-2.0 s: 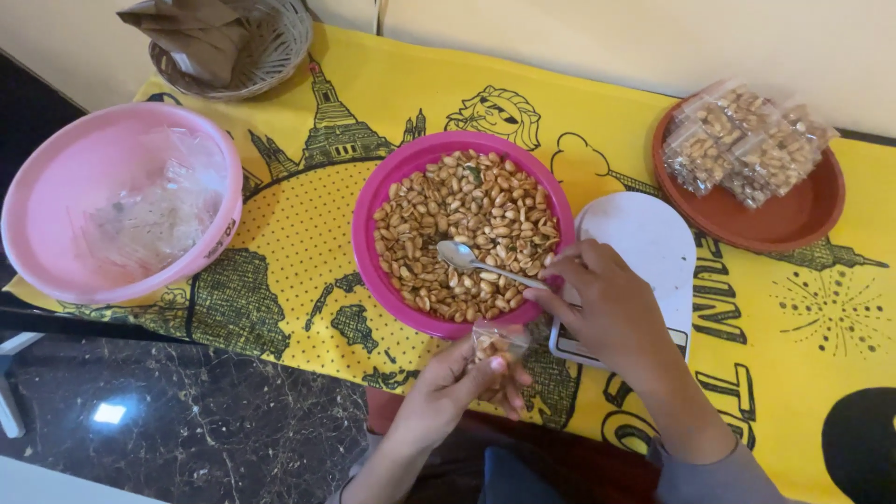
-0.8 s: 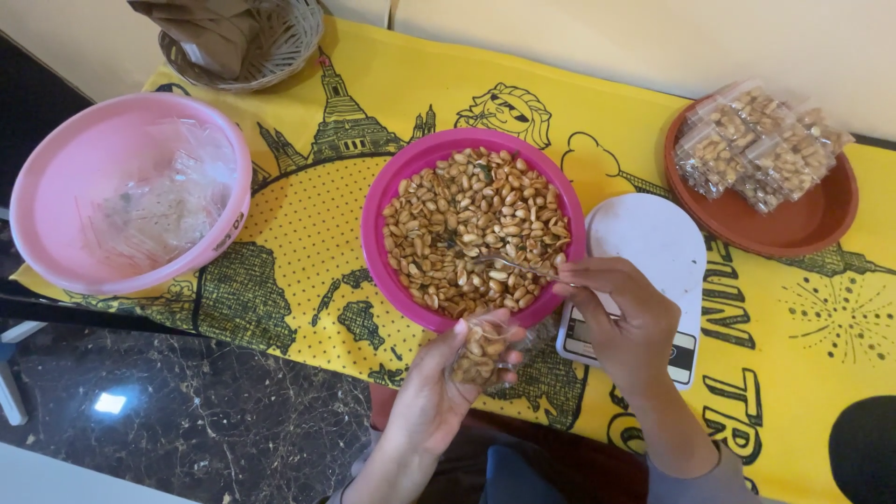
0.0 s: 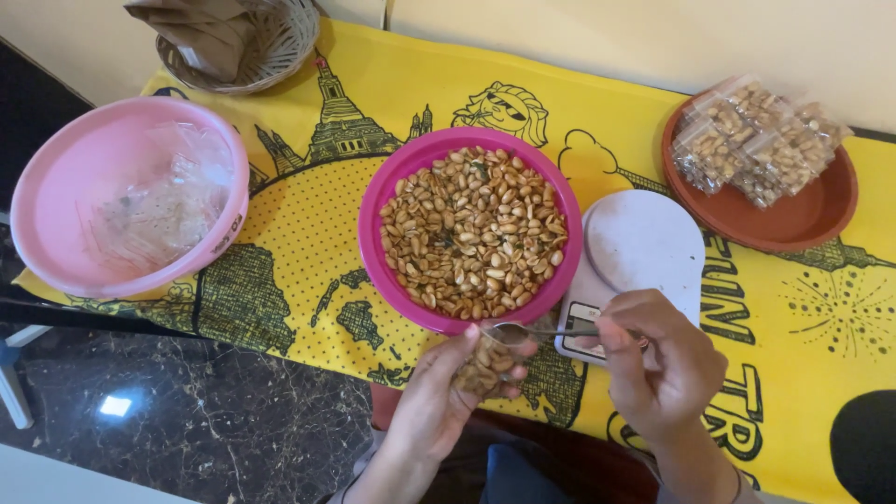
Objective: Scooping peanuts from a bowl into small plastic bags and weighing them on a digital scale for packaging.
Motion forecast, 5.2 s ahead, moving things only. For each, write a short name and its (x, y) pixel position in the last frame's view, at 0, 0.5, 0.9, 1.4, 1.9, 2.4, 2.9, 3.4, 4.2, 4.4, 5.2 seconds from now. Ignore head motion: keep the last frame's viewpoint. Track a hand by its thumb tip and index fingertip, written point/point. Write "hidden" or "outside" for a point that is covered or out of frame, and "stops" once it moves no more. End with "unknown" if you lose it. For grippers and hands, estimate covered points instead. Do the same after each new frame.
metal spoon: (543, 333) (554, 314) (557, 305) (528, 263) (491, 251) stops
small clear bag of peanuts: (487, 363) (494, 366) (492, 365) (484, 368) (529, 396) (626, 322) (663, 253) (664, 254) (667, 259) (619, 326) (491, 385)
left hand: (476, 327)/(518, 340) (479, 328)/(524, 339) (474, 325)/(520, 334) (466, 326)/(511, 340) (520, 356)/(563, 382) (539, 361)/(553, 353) (544, 368)/(566, 368) (550, 380)/(570, 386) (529, 372)/(550, 378) (527, 370)/(545, 357) (464, 371)/(508, 373)
right hand: (611, 327)/(592, 327) (622, 262)/(591, 290) (621, 251)/(592, 278) (586, 277)/(567, 268) (572, 389)/(561, 365) (655, 330)/(656, 320) (665, 300)/(687, 279) (715, 334)/(729, 321) (683, 287)/(688, 282) (657, 331)/(654, 326) (527, 357)/(523, 344)

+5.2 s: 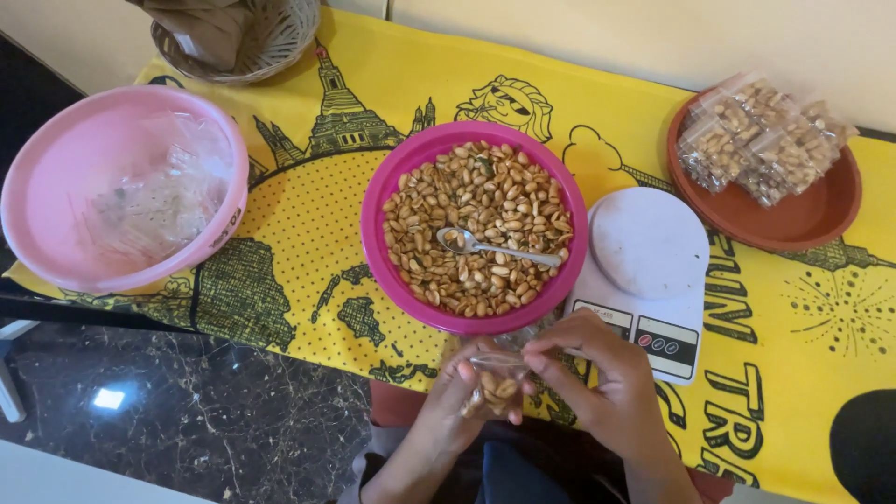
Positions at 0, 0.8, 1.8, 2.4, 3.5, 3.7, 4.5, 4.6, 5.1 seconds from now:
metal spoon: (494, 249) (511, 241) (554, 355) (571, 349) (553, 322) (557, 315) (527, 247) stops
small clear bag of peanuts: (496, 384) (494, 379) (500, 399) (508, 406) (488, 384) (482, 383) (513, 369) (521, 379) (569, 412)
left hand: (470, 369)/(513, 372) (476, 355)/(518, 350) (494, 356)/(532, 360) (511, 364)/(550, 385) (486, 346)/(526, 354) (481, 345)/(514, 356) (517, 372)/(534, 366) (531, 382)/(546, 378) (579, 413)/(596, 416)
right hand: (534, 356)/(531, 343) (557, 268)/(565, 258) (621, 341)/(607, 337) (620, 288)/(594, 302) (607, 270)/(593, 279) (613, 268)/(597, 274) (596, 313)/(609, 278) (575, 362)/(577, 325) (596, 424)/(589, 410)

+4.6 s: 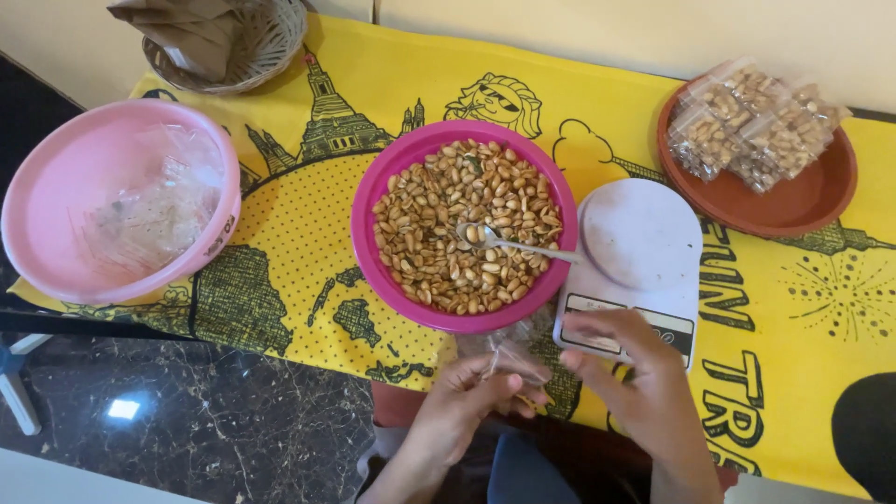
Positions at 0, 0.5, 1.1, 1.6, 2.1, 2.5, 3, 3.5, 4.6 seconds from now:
small clear bag of peanuts: (515, 375) (564, 407) (662, 233) (655, 237) (655, 237) (655, 237) (655, 237) (662, 272) (535, 359)
left hand: (523, 378)/(538, 374) (571, 407)/(589, 409) (543, 381)/(561, 376) (544, 382)/(550, 389) (544, 384)/(551, 392) (544, 385)/(550, 391) (543, 385)/(549, 391) (538, 385)/(543, 386) (542, 382)/(533, 351)
right hand: (565, 356)/(567, 320) (588, 417)/(581, 404) (674, 259)/(680, 247) (771, 315)/(770, 308) (768, 321)/(767, 313) (770, 321)/(766, 314) (723, 307)/(733, 294) (696, 279)/(697, 273) (549, 372)/(548, 349)

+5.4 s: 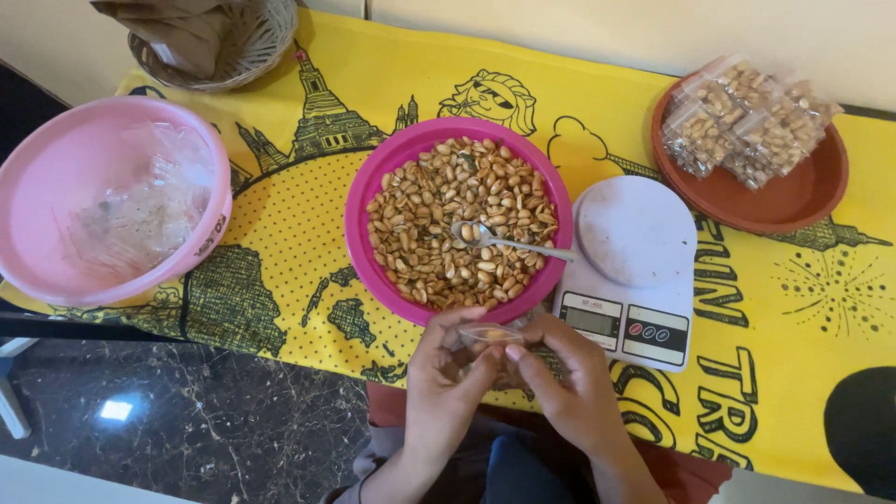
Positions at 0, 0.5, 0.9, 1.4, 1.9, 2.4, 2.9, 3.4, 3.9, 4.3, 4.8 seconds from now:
small clear bag of peanuts: (491, 350) (479, 327) (479, 312) (478, 318) (478, 316) (478, 323) (480, 328) (482, 329) (542, 301) (654, 230) (641, 242)
left hand: (500, 348)/(487, 314) (477, 312)/(458, 281) (476, 302)/(447, 261) (476, 302)/(444, 266) (476, 295)/(443, 264) (477, 299)/(441, 265) (485, 301)/(453, 270) (465, 296)/(455, 271) (475, 309)/(464, 276) (425, 309)/(429, 302) (421, 318)/(436, 323)
right hand: (512, 351)/(506, 351) (488, 317)/(483, 315) (489, 302)/(487, 309) (488, 298)/(487, 306) (487, 299)/(487, 306) (492, 299)/(489, 301) (496, 295)/(497, 303) (495, 288)/(488, 291) (587, 299)/(578, 291) (674, 249)/(681, 240) (731, 307)/(737, 295)

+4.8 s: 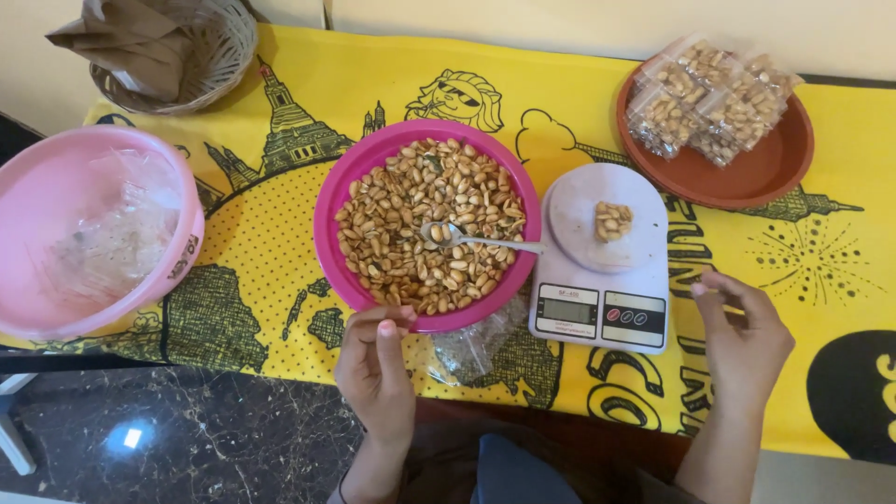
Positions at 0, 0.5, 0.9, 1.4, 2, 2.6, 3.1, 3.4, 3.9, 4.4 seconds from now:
small clear bag of peanuts: (612, 228) (612, 228) (612, 228) (612, 228) (612, 228) (611, 231) (589, 348) (590, 360) (582, 373) (577, 362)
left hand: (388, 325)/(404, 329) (385, 337)/(408, 342) (381, 340)/(405, 343) (381, 342)/(402, 344) (409, 349)/(429, 353) (548, 374)/(552, 370) (581, 374)/(565, 315) (586, 364)/(580, 367) (575, 369)/(579, 356) (560, 360)/(565, 354)
right hand: (701, 287)/(706, 275) (739, 297)/(731, 294) (727, 297)/(731, 295) (726, 297)/(731, 296) (643, 273)/(637, 247) (625, 273)/(617, 253) (626, 334)/(619, 327) (594, 376)/(582, 350) (582, 378)/(579, 361) (584, 373)/(571, 350)

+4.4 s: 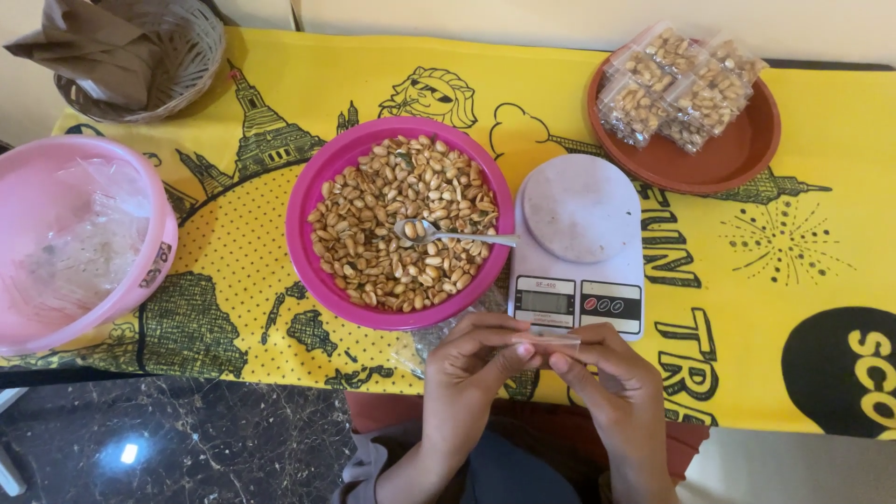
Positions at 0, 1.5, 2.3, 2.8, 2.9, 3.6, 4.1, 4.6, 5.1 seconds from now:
small clear bag of peanuts: (549, 350) (558, 373) (558, 376) (560, 368) (560, 368) (563, 379) (562, 378) (552, 360) (566, 365)
left hand: (527, 348)/(532, 341) (547, 375)/(550, 365) (531, 367)/(538, 359) (553, 377)/(555, 368) (552, 376)/(554, 368) (545, 374)/(544, 371) (536, 369)/(539, 355) (550, 383)/(532, 339) (560, 394)/(541, 346)
right hand: (552, 360)/(540, 337) (569, 378)/(561, 365) (588, 372)/(578, 365) (572, 371)/(570, 368) (568, 372)/(568, 369) (592, 372)/(589, 371) (598, 374)/(591, 377) (564, 382)/(552, 359) (564, 377)/(554, 350)

